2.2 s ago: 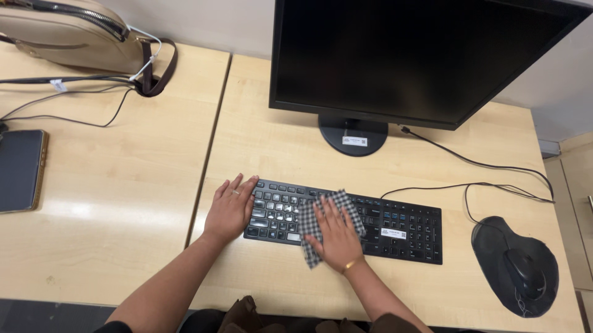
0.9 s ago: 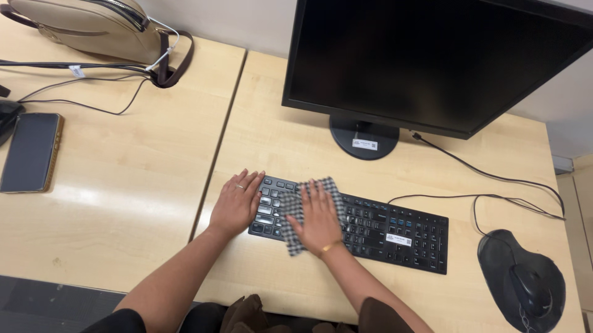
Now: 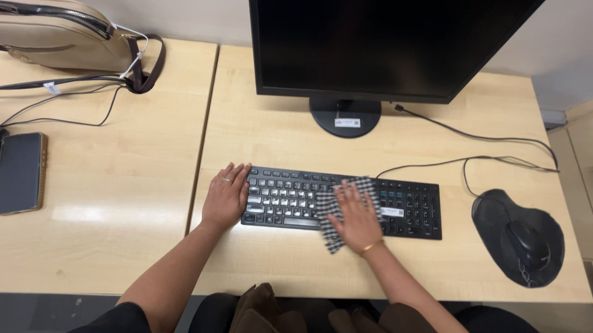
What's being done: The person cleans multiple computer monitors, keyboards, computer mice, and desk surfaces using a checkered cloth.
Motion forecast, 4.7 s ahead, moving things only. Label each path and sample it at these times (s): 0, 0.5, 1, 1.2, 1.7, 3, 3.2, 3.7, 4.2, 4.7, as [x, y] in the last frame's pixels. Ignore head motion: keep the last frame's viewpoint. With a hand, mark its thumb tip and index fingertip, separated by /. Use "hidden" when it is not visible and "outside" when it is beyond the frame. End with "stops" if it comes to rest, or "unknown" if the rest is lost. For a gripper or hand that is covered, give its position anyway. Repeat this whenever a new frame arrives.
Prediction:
black and white checkered cloth: [347, 211] [370, 202] [371, 199] [349, 216] [414, 202] [357, 150] [344, 146] [345, 149] [307, 142] [262, 163]
left hand: [247, 183]/[247, 165] [246, 185]/[247, 166] [245, 184]/[245, 166] [245, 185]/[246, 166] [243, 185]/[243, 167] [251, 142]/[244, 131] [249, 148]/[246, 138] [256, 137]/[254, 131] [252, 140]/[254, 135] [241, 134]/[239, 125]
right hand: [330, 212]/[341, 185] [355, 200]/[371, 178] [356, 195]/[371, 176] [347, 221]/[350, 197] [402, 201]/[416, 183] [362, 158]/[367, 146] [341, 137]/[354, 131] [336, 140]/[348, 132] [306, 128]/[311, 135] [260, 177]/[249, 163]

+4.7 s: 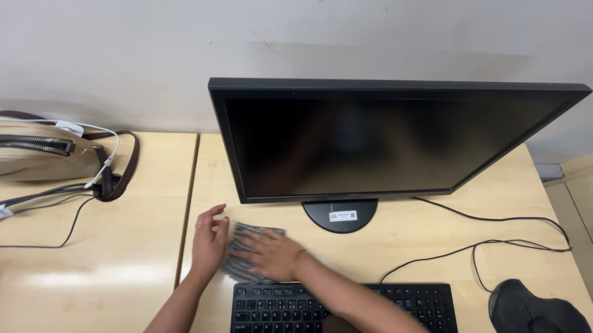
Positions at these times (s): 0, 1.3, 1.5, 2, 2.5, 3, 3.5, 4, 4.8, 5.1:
black and white checkered cloth: [251, 252] [362, 255] [335, 258] [247, 179] [253, 188] [311, 250] [400, 212] [441, 216] [491, 214] [403, 229]
left hand: [226, 220]/[224, 207] [250, 226]/[250, 213] [231, 222]/[231, 208] [197, 234]/[196, 219] [198, 229]/[201, 215] [220, 227]/[220, 212] [240, 236]/[241, 221] [290, 242]/[293, 236] [365, 242]/[364, 232] [382, 234]/[380, 215]
right hand: [249, 272]/[237, 251] [351, 264]/[360, 236] [324, 273]/[329, 244] [231, 185]/[243, 163] [241, 196]/[252, 174] [304, 257]/[310, 231] [389, 213]/[402, 201] [425, 212]/[441, 207] [479, 208]/[497, 205] [414, 235]/[408, 231]

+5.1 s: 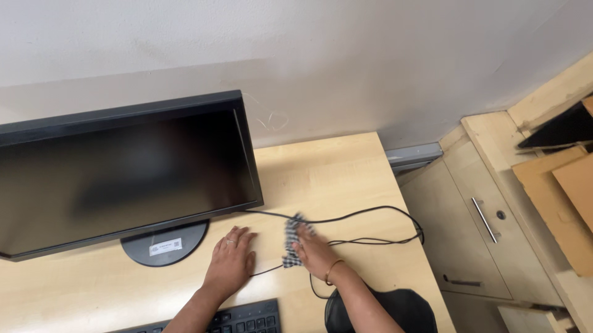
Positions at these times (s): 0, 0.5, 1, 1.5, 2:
black and white checkered cloth: [296, 240] [353, 166] [353, 160] [276, 168] [387, 159]
left hand: [251, 256]/[251, 235] [262, 237]/[257, 215] stops
right hand: [305, 245]/[305, 240] [339, 177]/[346, 168] [345, 177]/[343, 168] [273, 187]/[268, 172] [374, 165]/[382, 154]

